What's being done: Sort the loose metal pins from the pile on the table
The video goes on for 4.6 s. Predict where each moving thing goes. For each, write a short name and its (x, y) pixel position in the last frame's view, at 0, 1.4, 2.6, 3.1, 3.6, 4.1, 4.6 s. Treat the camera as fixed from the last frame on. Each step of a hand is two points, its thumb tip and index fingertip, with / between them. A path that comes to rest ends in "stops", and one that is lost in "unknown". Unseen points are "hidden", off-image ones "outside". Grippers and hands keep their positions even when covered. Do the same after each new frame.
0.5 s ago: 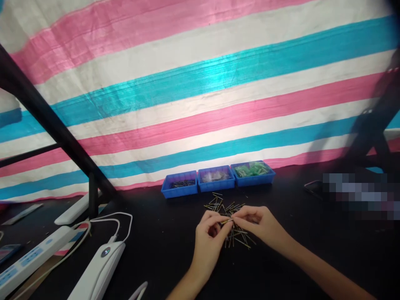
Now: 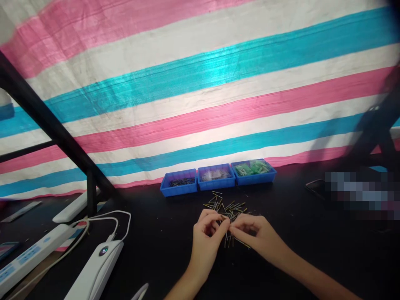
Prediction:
left hand: (229, 222)/(229, 224) (226, 229)/(239, 245) (225, 221)/(234, 241) (236, 229)/(234, 223) (231, 223)/(232, 222) stops
right hand: (231, 229)/(230, 236) (230, 205)/(224, 196) (250, 216)/(244, 216) (234, 217)/(231, 222) (233, 220)/(231, 222) (228, 236)/(228, 241) (228, 230)/(227, 234)

